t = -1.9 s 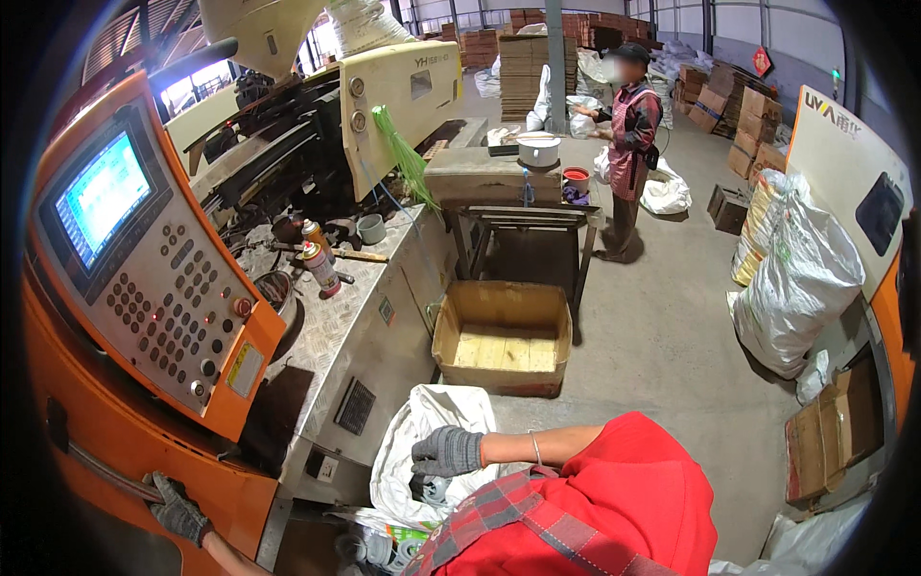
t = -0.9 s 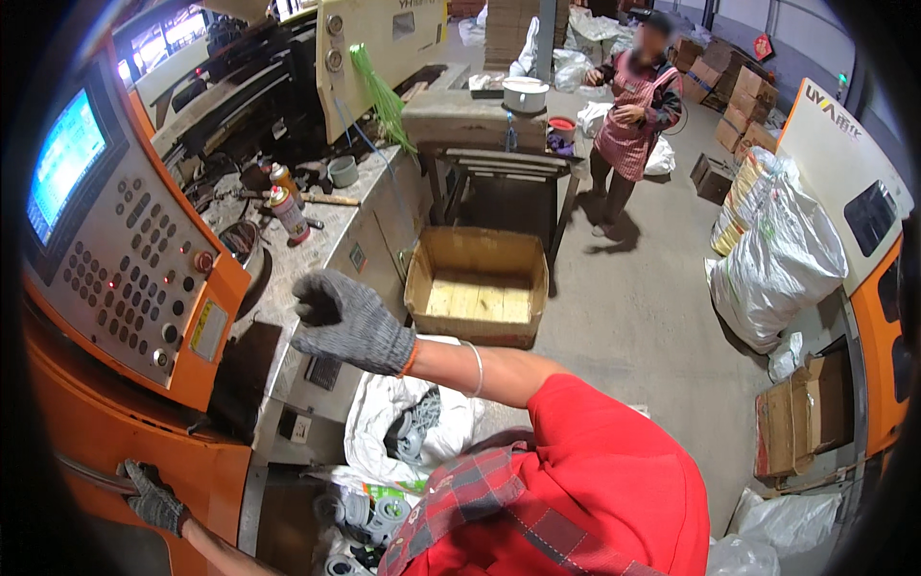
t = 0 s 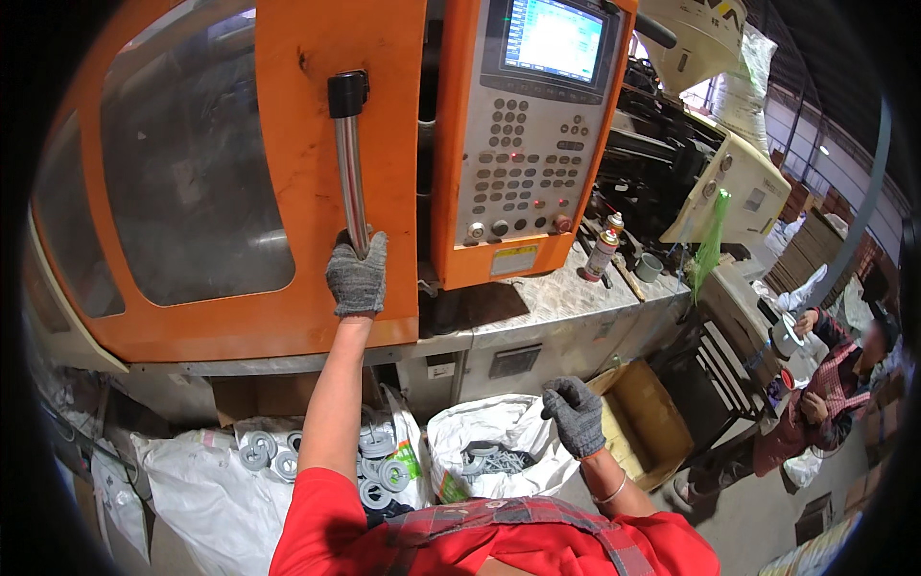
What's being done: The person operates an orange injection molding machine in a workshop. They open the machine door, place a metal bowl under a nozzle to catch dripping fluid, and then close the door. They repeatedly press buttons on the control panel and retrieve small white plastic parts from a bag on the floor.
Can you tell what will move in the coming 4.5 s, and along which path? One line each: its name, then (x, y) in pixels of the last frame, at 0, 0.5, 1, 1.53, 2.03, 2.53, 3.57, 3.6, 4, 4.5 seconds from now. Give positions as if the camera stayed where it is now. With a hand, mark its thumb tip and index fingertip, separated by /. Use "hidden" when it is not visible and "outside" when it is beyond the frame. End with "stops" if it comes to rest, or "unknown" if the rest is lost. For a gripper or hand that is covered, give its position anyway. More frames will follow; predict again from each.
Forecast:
left hand: (380, 236)/(365, 233) (375, 234)/(363, 231) (363, 236)/(352, 232) (362, 237)/(351, 232) (363, 236)/(351, 231) (365, 237)/(354, 232) (376, 235)/(362, 232) (375, 235)/(361, 232) (371, 232)/(358, 228) (367, 233)/(355, 231)
right hand: (546, 395)/(544, 388) (531, 375)/(528, 377) (570, 250)/(576, 262) (574, 131)/(589, 131) (572, 132)/(590, 133) (580, 135)/(594, 138) (502, 215)/(497, 216) (513, 195)/(511, 189) (537, 62)/(557, 66) (513, 97)/(526, 104)

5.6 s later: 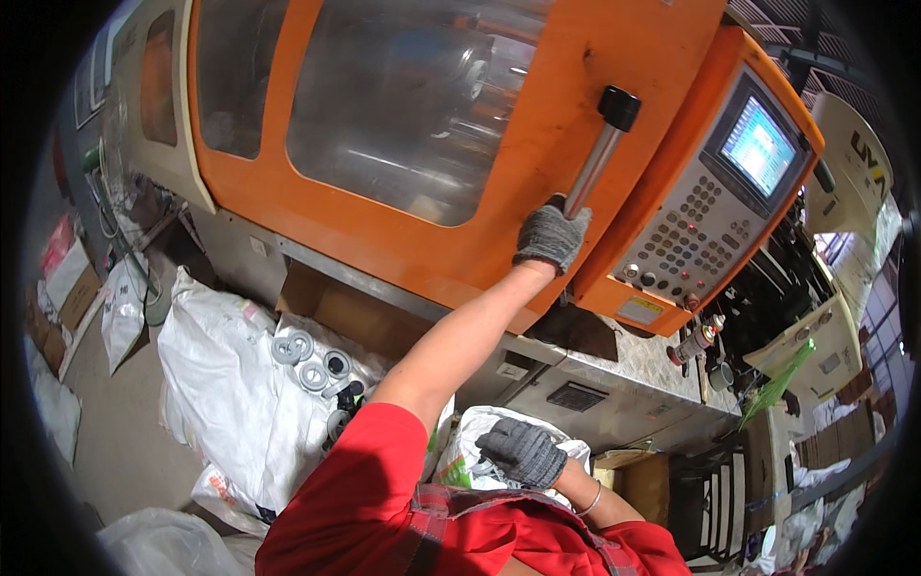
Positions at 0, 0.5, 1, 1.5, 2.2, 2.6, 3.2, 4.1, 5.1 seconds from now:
left hand: (588, 211)/(567, 213) (591, 211)/(572, 214) (589, 210)/(575, 212) (590, 212)/(572, 212) (566, 200)/(553, 203) (565, 198)/(551, 198) (533, 188)/(517, 190) (548, 198)/(534, 198) (542, 192)/(533, 192)
right hand: (494, 454)/(480, 442) (496, 451)/(488, 442) (496, 450)/(490, 442) (516, 431)/(512, 421) (510, 438)/(508, 431) (558, 427)/(558, 418) (697, 332)/(711, 336) (731, 272)/(735, 268) (738, 298)/(726, 305)

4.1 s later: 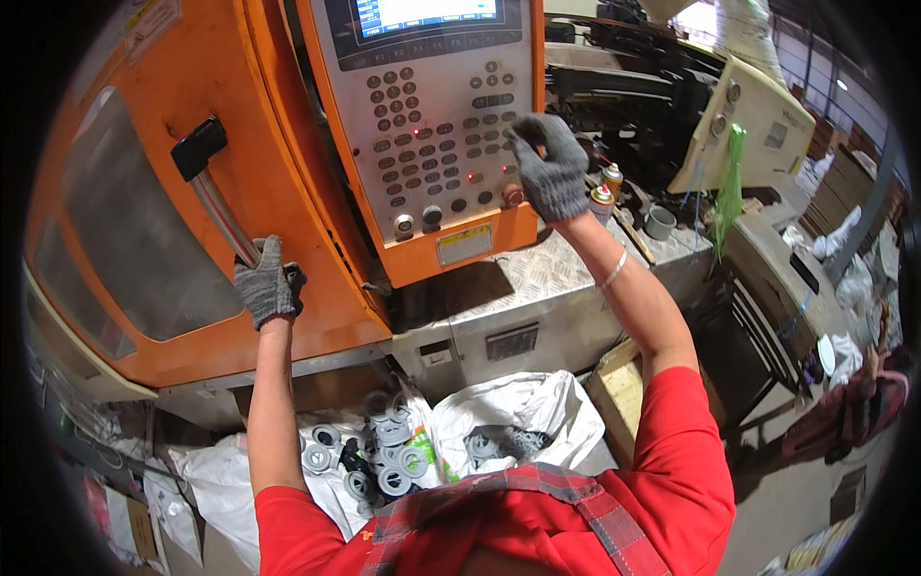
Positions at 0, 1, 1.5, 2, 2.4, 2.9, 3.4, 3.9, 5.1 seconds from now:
right hand: (515, 135)/(518, 125) (492, 177)/(498, 192) (486, 224)/(497, 237) (431, 135)/(437, 132) (447, 119)/(453, 118) (495, 132)/(499, 137) (479, 138)/(483, 143) (440, 122)/(453, 128) (434, 108)/(429, 95)

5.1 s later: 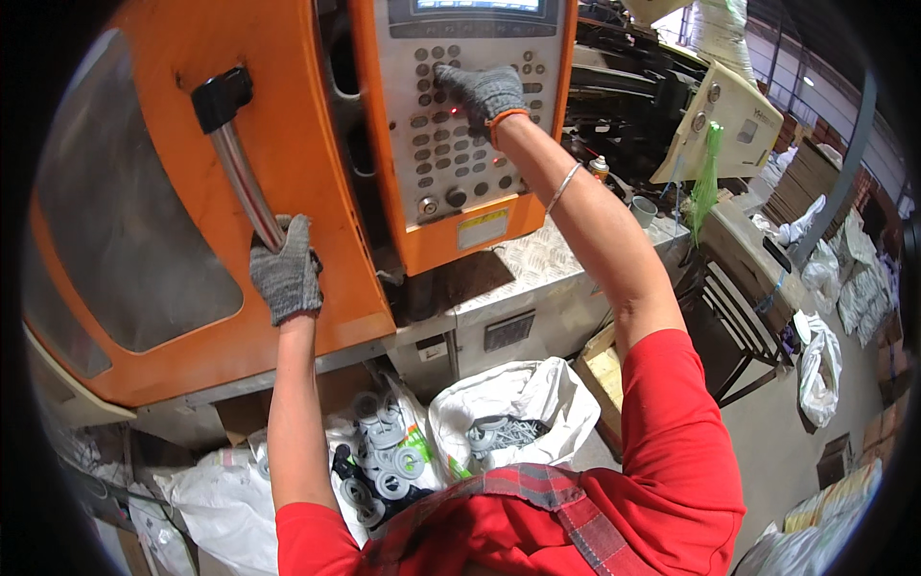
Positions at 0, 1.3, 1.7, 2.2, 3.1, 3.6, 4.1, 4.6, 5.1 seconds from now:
right hand: (454, 92)/(447, 79) (436, 106)/(450, 121) (438, 98)/(438, 119) (430, 100)/(439, 124) (452, 97)/(456, 117) (494, 80)/(486, 99) (516, 70)/(505, 91) (490, 91)/(494, 92) (434, 80)/(451, 99)

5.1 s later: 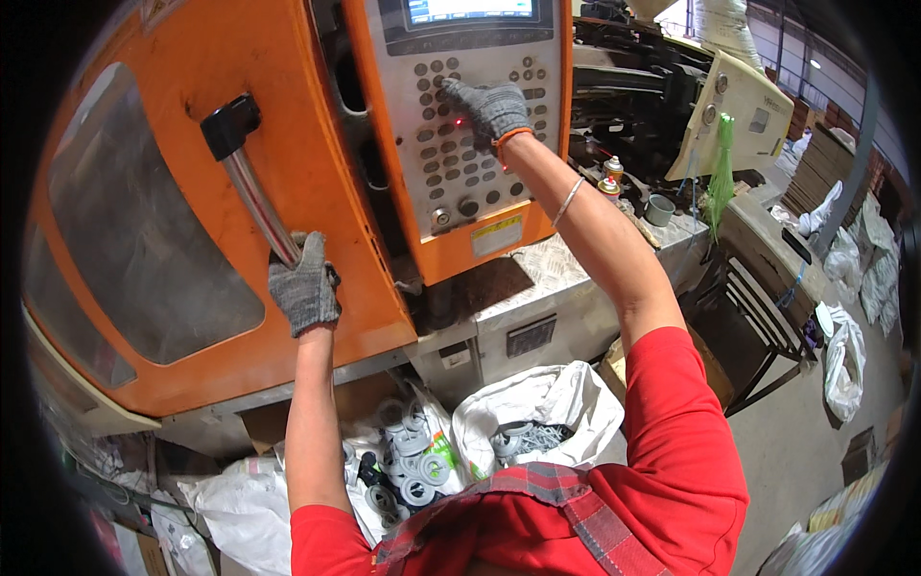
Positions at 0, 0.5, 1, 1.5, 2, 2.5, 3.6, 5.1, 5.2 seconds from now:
left hand: (312, 234)/(303, 240) (307, 236)/(300, 242) (310, 236)/(300, 242) (311, 235)/(301, 243) (312, 234)/(305, 240) (309, 234)/(301, 241) (310, 235)/(302, 243) (338, 220)/(328, 226) (338, 220)/(328, 226)
right hand: (436, 93)/(455, 110) (432, 84)/(448, 108) (432, 84)/(448, 106) (433, 88)/(448, 106) (442, 112)/(452, 128) (438, 108)/(450, 131) (519, 60)/(508, 74) (461, 382)/(480, 395) (462, 381)/(481, 395)

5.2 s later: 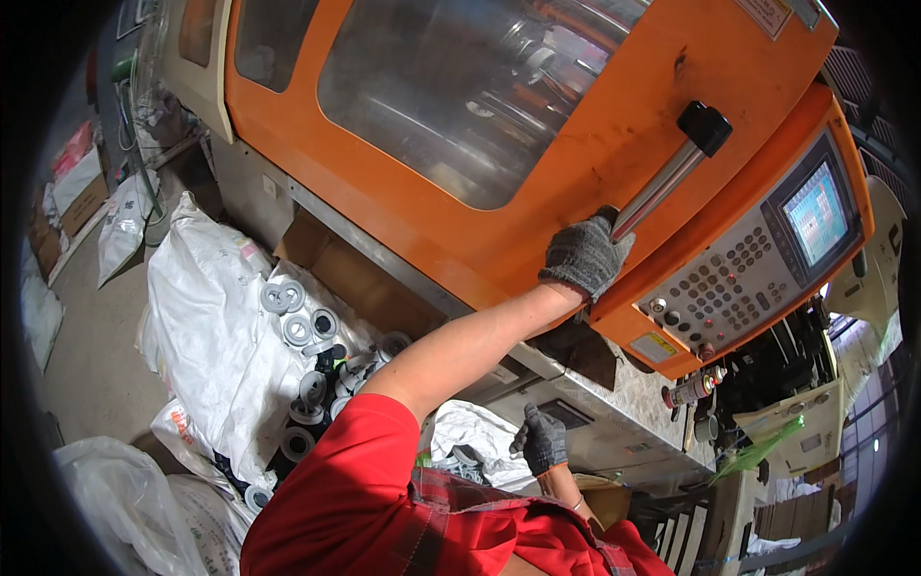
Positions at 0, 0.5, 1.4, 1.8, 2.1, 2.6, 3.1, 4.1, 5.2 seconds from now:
left hand: (631, 238)/(612, 227) (622, 238)/(602, 239) (596, 216)/(584, 209) (595, 215)/(583, 208) (596, 215)/(584, 210) (598, 215)/(585, 209) (600, 215)/(587, 209) (608, 223)/(596, 218) (606, 222)/(596, 216)
right hand: (529, 406)/(529, 427) (616, 381)/(603, 401) (764, 268)/(757, 286) (764, 265)/(756, 276) (764, 268)/(758, 279) (759, 285)/(751, 301) (755, 277)/(745, 273) (736, 235)/(722, 254) (721, 253)/(702, 270)

